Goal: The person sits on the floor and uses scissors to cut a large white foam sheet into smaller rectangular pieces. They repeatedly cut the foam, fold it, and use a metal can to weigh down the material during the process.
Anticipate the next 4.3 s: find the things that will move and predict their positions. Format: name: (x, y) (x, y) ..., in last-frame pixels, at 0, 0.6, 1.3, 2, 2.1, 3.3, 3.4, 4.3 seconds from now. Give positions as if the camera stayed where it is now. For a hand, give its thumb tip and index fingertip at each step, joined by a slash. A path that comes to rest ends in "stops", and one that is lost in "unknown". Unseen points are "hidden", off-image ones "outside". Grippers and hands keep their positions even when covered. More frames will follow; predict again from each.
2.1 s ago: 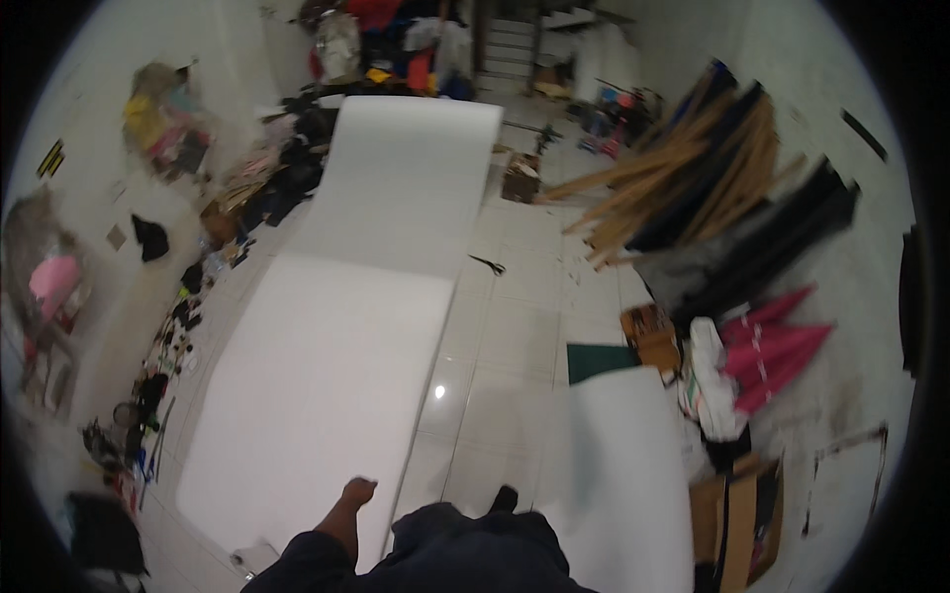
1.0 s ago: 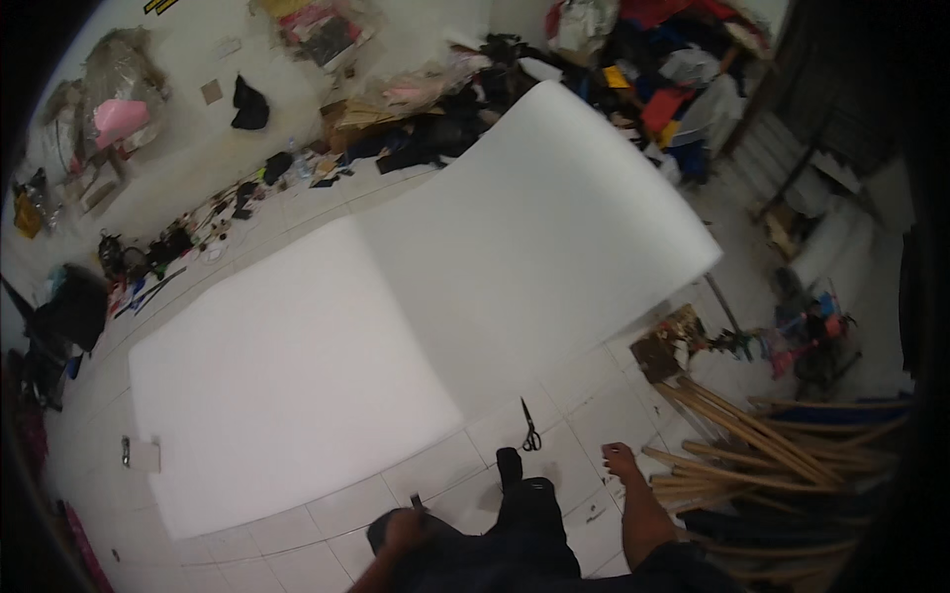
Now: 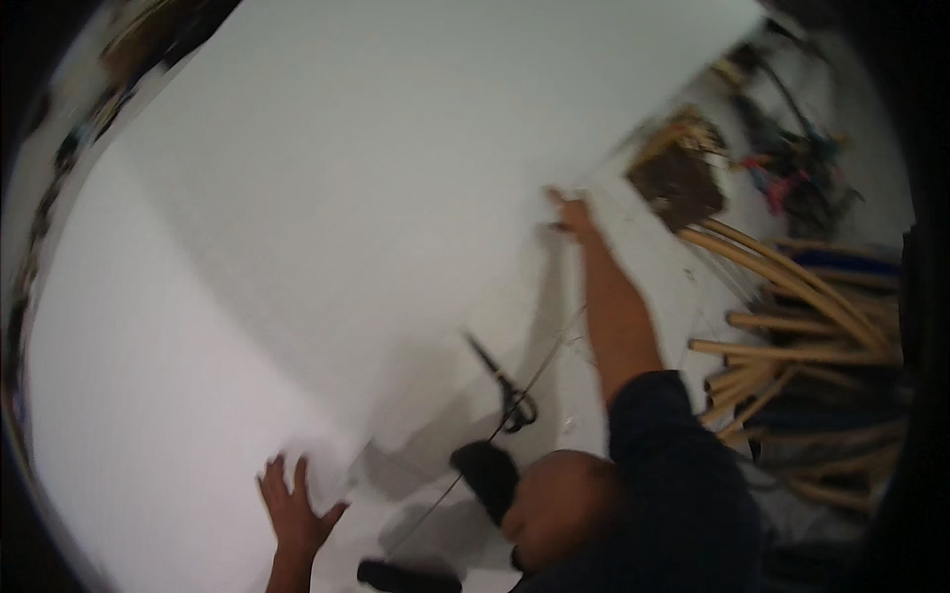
black scissors: (505, 387) (505, 387) (505, 387) (486, 352) (491, 346) (462, 415) (448, 442) (374, 471)
long white foam sheet: (341, 193) (253, 283) (273, 289) (228, 264) stops
left hand: (331, 518)/(287, 472) (312, 502)/(279, 471) (323, 485)/(287, 458) (342, 468)/(300, 444) (341, 468)/(300, 444) (344, 461)/(304, 425) (343, 461)/(302, 426) (342, 456)/(310, 440)
right hand: (530, 217)/(540, 193) (481, 196)/(491, 190) (495, 209)/(501, 209) (494, 386)/(502, 374) (501, 388)/(507, 375) (501, 451)/(505, 440) (500, 479)/(503, 467) (400, 494)/(412, 481)

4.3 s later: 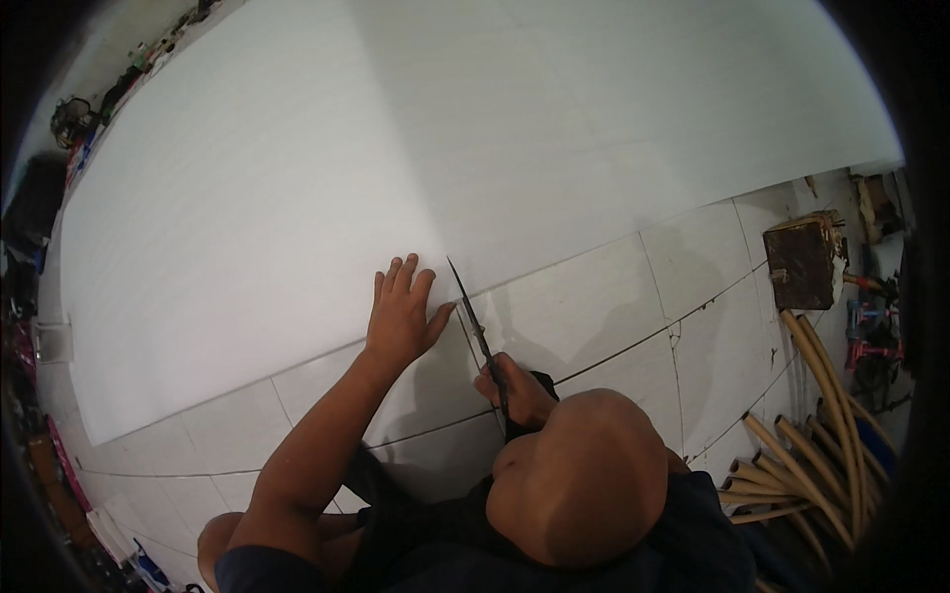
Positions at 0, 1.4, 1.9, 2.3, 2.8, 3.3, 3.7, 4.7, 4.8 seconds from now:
black scissors: (478, 332) (461, 310) (435, 247) (414, 199) (404, 149) (386, 106) (375, 71) (367, 57) (363, 60)
left hand: (446, 309)/(428, 275) (431, 312)/(430, 301) (437, 317)/(435, 302) (437, 317)/(435, 300) (437, 320)/(437, 302) (439, 326)/(435, 307) (445, 338)/(438, 316) (363, 155)/(326, 139) (362, 159)/(325, 142)
right hand: (474, 380)/(490, 376) (461, 356)/(477, 370) (438, 282)/(461, 314) (414, 222)/(437, 261) (395, 171)/(420, 203) (375, 129)/(400, 160) (366, 97)/(389, 127) (370, 111)/(389, 138) (369, 119)/(389, 145)

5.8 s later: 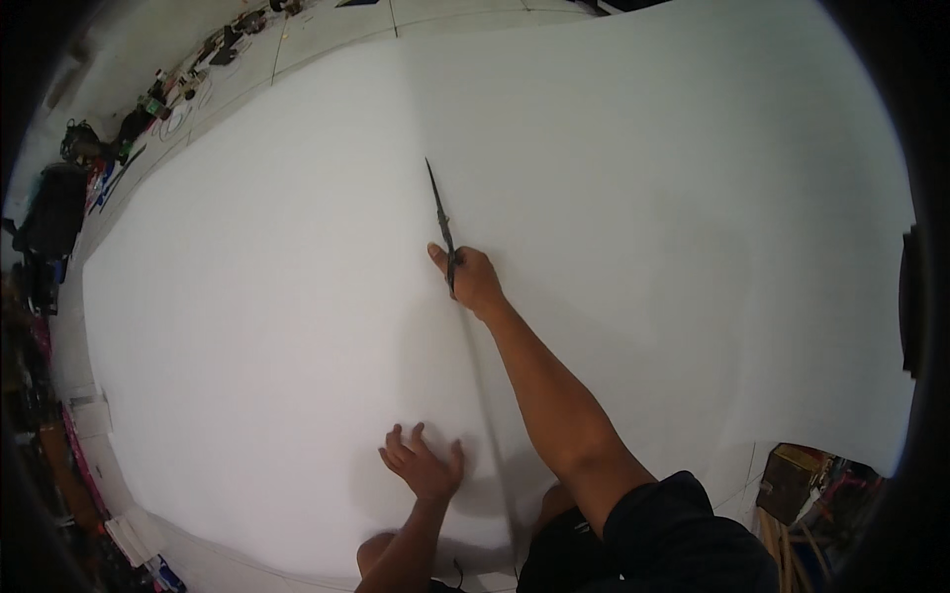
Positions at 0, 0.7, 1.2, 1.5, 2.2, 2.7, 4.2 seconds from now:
black scissors: (444, 224) (437, 169) (416, 72) (439, 26) (644, 497) hidden outside
long white foam sheet: (564, 267) (564, 267) (564, 267) (564, 267) (564, 267) (564, 267) (886, 205)
left hand: (446, 431)/(411, 411) (409, 248)/(374, 222) unknown
right hand: (431, 248)/(456, 277) (418, 171)/(439, 199) (397, 68)/(417, 96) (415, 44)/(434, 69) (634, 531)/(648, 522) (586, 519)/(595, 500) unknown

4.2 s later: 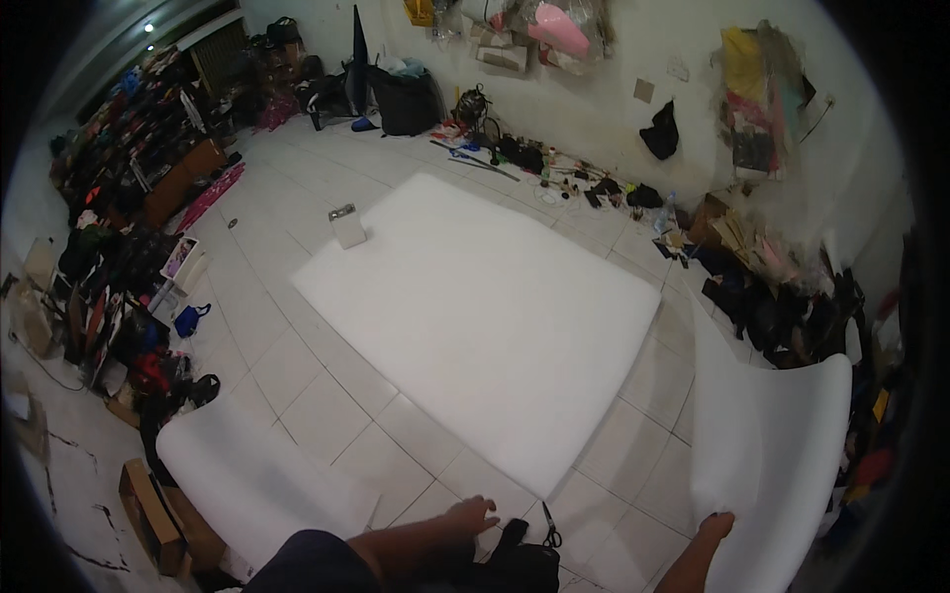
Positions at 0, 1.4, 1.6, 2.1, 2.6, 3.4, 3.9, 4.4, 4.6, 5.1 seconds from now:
long white foam sheet: (772, 445) (733, 373) (701, 361) (614, 267) (514, 278) (395, 227) (398, 203) (384, 240) (376, 254) (406, 277)
left hand: (498, 523)/(492, 511) (234, 324)/(234, 327) (209, 337)/(207, 340) (189, 359)/(190, 367) (172, 230)/(171, 232) (271, 157)/(274, 157) (347, 136)/(350, 139) (334, 180)/(334, 186) (364, 182)/(365, 198) (388, 178)/(397, 175)
right hand: (719, 512)/(718, 511) (633, 333)/(632, 330) (594, 283)/(605, 290) (465, 176)/(481, 183) (394, 167)/(406, 172) (328, 153)/(332, 155) (310, 158)/(314, 159) (298, 205)/(300, 207) (305, 221)/(306, 224) (305, 239)/(304, 241)

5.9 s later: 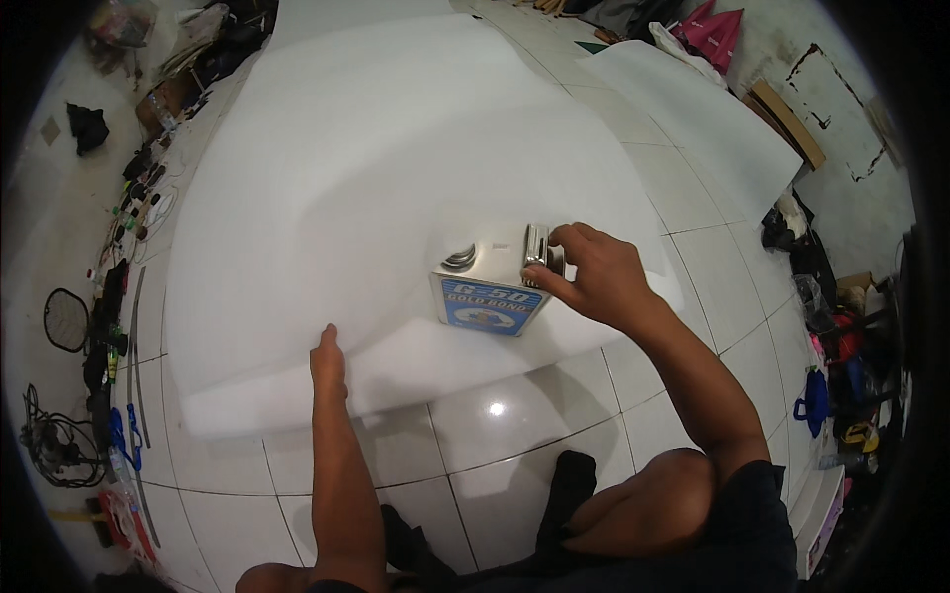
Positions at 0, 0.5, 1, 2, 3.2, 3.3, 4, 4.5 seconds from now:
long white foam sheet: (393, 156) (390, 179) (401, 221) (426, 218) (483, 228) (481, 237) (421, 247) (407, 53)
rectangular metal can: (493, 279) (492, 281) (528, 404) (513, 415) (513, 415) (513, 415) (513, 415) (504, 416)
left hand: (332, 324)/(332, 340) (332, 323)/(333, 342) (333, 326)/(335, 346) (327, 353)/(330, 385) (275, 407)/(260, 426) (262, 412)/(249, 437) (402, 410)/(390, 367) (406, 405)/(394, 364)
right hand: (532, 275)/(566, 257) (528, 252)/(533, 227) (580, 389)/(567, 364) (640, 269)/(629, 228) (654, 293)/(674, 292) (656, 293)/(675, 291) (673, 286)/(689, 278) (548, 450)/(490, 394)

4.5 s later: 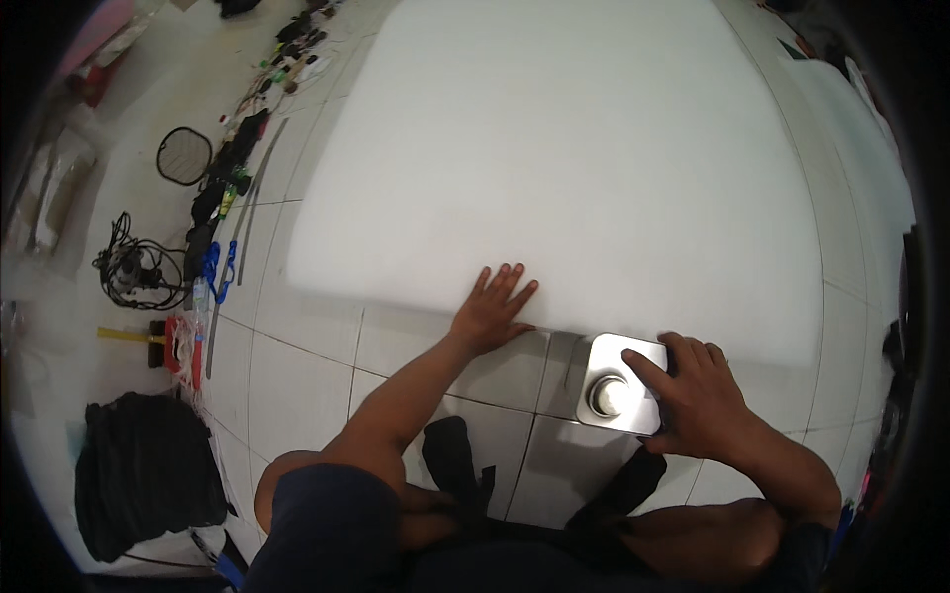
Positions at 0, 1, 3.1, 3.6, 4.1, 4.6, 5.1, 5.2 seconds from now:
rectangular metal can: (631, 385) (639, 194) (661, 221) stops
right hand: (651, 440)/(630, 357) (648, 258)/(652, 179) unknown

